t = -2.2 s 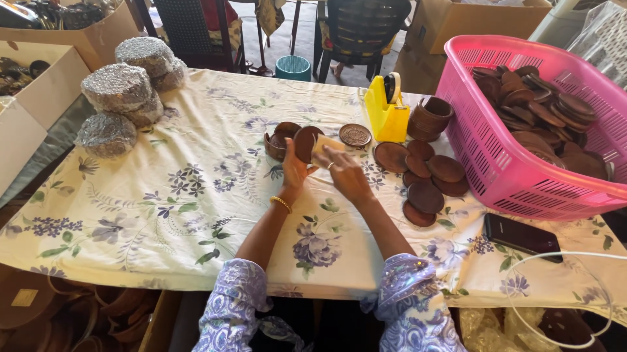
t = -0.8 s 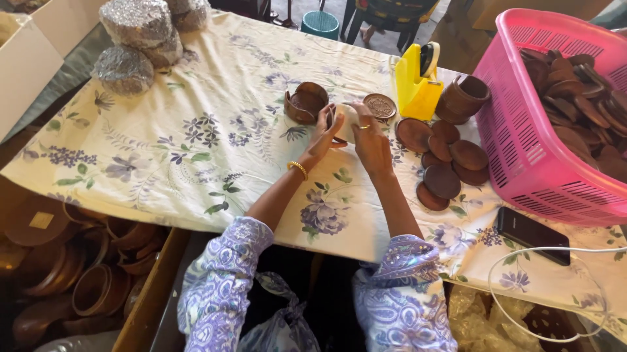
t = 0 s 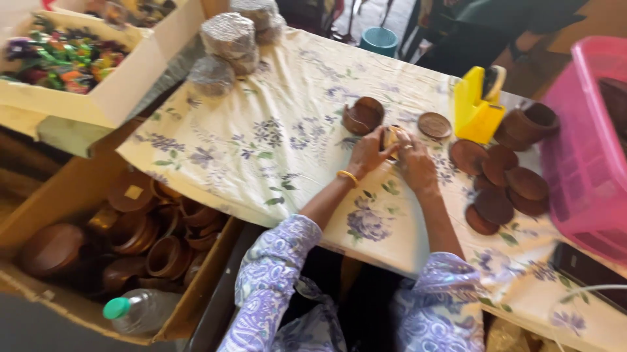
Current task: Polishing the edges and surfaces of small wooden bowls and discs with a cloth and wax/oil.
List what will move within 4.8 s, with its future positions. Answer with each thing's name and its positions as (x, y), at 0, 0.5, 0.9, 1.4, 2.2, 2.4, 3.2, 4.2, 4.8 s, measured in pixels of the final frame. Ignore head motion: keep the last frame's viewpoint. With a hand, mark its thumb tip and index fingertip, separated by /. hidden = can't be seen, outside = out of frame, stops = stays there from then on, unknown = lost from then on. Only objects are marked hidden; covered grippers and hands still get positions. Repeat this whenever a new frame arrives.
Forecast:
dark brown wooden disc: (384, 141) (401, 144) (404, 145) (401, 151) (403, 135) (408, 138) (415, 127) (402, 155) (407, 146)
small beige polishing cloth: (393, 140) (411, 139) (409, 132) (411, 134) (417, 119) (430, 121) (403, 130) (419, 132) (420, 136)
left hand: (400, 145)/(387, 130) (397, 137)/(397, 131) (403, 133)/(412, 131) (410, 137)/(409, 138) (402, 114)/(413, 114) (398, 121)/(411, 123) (400, 120)/(409, 120) (397, 162)/(396, 162) (409, 163)/(412, 144)
right hand: (400, 149)/(400, 130) (409, 146)/(418, 124) (406, 147)/(415, 120) (406, 146)/(404, 122) (414, 131)/(420, 108) (416, 131)/(419, 119) (399, 141)/(408, 117) (410, 139)/(407, 128) (418, 136)/(424, 119)

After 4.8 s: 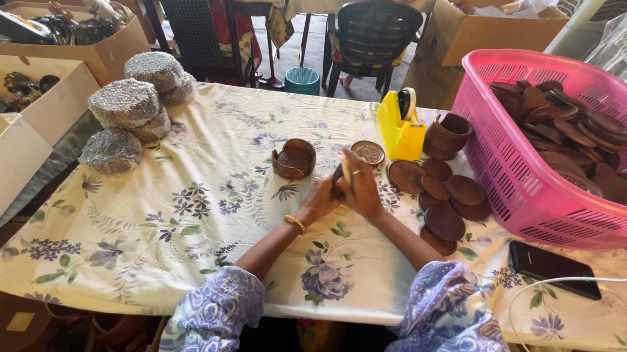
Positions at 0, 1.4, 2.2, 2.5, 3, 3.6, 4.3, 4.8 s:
left hand: (345, 195)/(344, 175) (347, 187)/(343, 179) (332, 189)/(331, 188) (347, 187)/(342, 174) (341, 191)/(334, 191) (338, 189)/(336, 189) (345, 190)/(335, 184) (334, 189)/(330, 190)
right hand: (344, 171)/(347, 152) (353, 165)/(351, 160) (332, 187)/(324, 170) (357, 161)/(350, 158) (341, 177)/(336, 165) (337, 180)/(332, 165) (357, 164)/(359, 160) (329, 181)/(326, 169)

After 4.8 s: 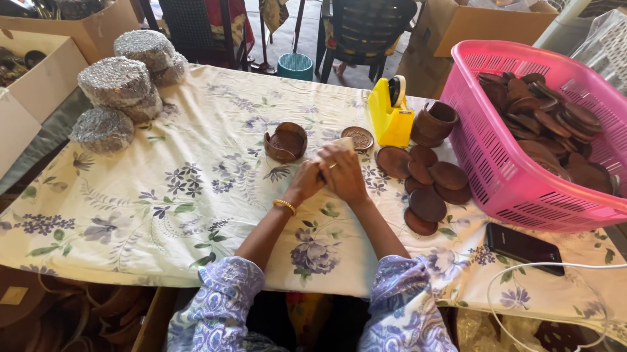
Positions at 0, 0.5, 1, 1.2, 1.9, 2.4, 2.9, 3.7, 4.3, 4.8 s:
dark brown wooden disc: (322, 173) (323, 170) (331, 167) (331, 168) (335, 172) (332, 178) (330, 180) hidden hidden (336, 173)
small beige polishing cloth: (342, 148) (343, 151) (343, 167) (344, 174) (345, 166) (351, 150) (350, 155) (342, 162) (352, 156) (350, 173)
left hand: (326, 174)/(322, 176) (326, 180)/(319, 177) (333, 180)/(325, 175) (336, 181)/(323, 179) (340, 185)/(329, 180) (338, 186)/(328, 184) (333, 186)/(326, 187) (334, 188)/(329, 184) (333, 189)/(330, 187) (343, 193)/(336, 184)
right hand: (322, 164)/(319, 153) (333, 157)/(334, 151) (350, 150)/(345, 160) (351, 151)/(350, 163) (352, 149)/(343, 160) (329, 161)/(335, 160) (326, 169)/(334, 170) (324, 170)/(334, 171) (328, 163)/(337, 166) (354, 148)/(350, 157)

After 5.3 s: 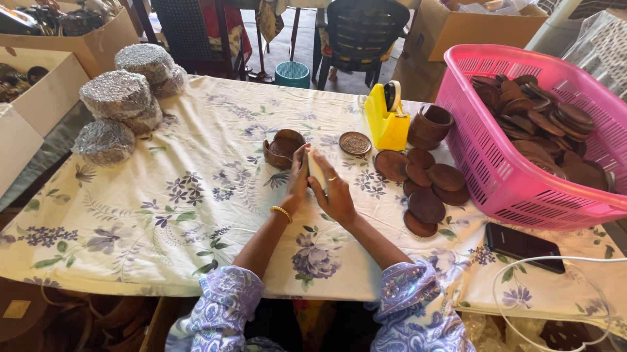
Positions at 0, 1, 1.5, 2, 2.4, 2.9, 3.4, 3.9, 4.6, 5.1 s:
dark brown wooden disc: (307, 166) (322, 174) (322, 173) (318, 171) (308, 158) (316, 169) (312, 167) (309, 169) (311, 173) (319, 174)
small beige polishing cloth: (316, 169) (325, 160) (328, 164) (335, 166) (317, 179) (328, 161) (325, 168) (320, 171) (320, 169) (329, 175)
left hand: (305, 152)/(309, 144) (303, 157)/(332, 159) (321, 164)/(333, 178) (329, 174)/(326, 151) (292, 158)/(312, 154) (301, 157)/(324, 158) (295, 155)/(322, 152) (291, 153)/(322, 152) (296, 155)/(327, 155) (310, 159)/(331, 155)
right hand: (311, 178)/(322, 153) (324, 168)/(322, 162) (324, 170)/(325, 156) (328, 167)/(330, 158) (311, 184)/(311, 174) (330, 167)/(329, 160) (324, 172)/(324, 168) (318, 180)/(315, 177) (314, 173)/(316, 166) (324, 169)/(327, 164)

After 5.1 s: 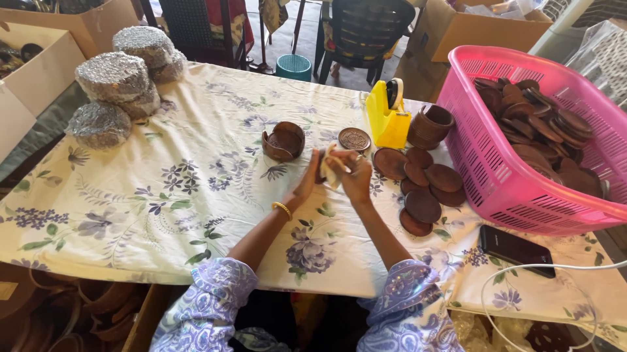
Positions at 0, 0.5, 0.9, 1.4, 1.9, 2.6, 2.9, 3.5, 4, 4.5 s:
dark brown wooden disc: (321, 167) (329, 173) (324, 171) (320, 172) (321, 173) (315, 169) (316, 174) (318, 171) (303, 163) (309, 167)
small beige polishing cloth: (331, 168) (339, 165) (333, 165) (327, 169) (329, 165) (319, 175) (321, 168) (327, 158) (309, 161) (315, 155)
left hand: (313, 151)/(334, 149) (321, 155)/(341, 157) (317, 154)/(337, 158) (315, 155)/(333, 159) (309, 151)/(330, 144) (302, 147)/(325, 143) (302, 150)/(327, 158) (298, 147)/(326, 154) (277, 147)/(312, 139) (291, 145)/(313, 151)
right hand: (327, 162)/(330, 157) (335, 158)/(338, 151) (329, 160)/(330, 154) (325, 162)/(326, 155) (330, 159)/(331, 153) (316, 168)/(321, 163) (319, 162)/(324, 155) (322, 161)/(324, 157) (314, 168)/(307, 161) (320, 161)/(315, 157)

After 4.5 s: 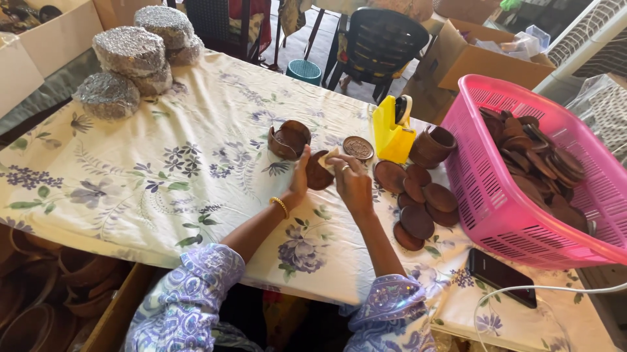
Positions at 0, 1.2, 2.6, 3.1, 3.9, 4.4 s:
dark brown wooden disc: (318, 170) (320, 174) (320, 175) (331, 177) (322, 161) (331, 163)
small beige polishing cloth: (330, 159) (333, 167) (328, 174) (338, 174) (325, 172) (336, 169)
left hand: (304, 147)/(324, 155) (317, 153)/(325, 165) (318, 156)/(331, 161) (328, 160)/(343, 171) (304, 147)/(331, 150) (314, 168)/(330, 176)

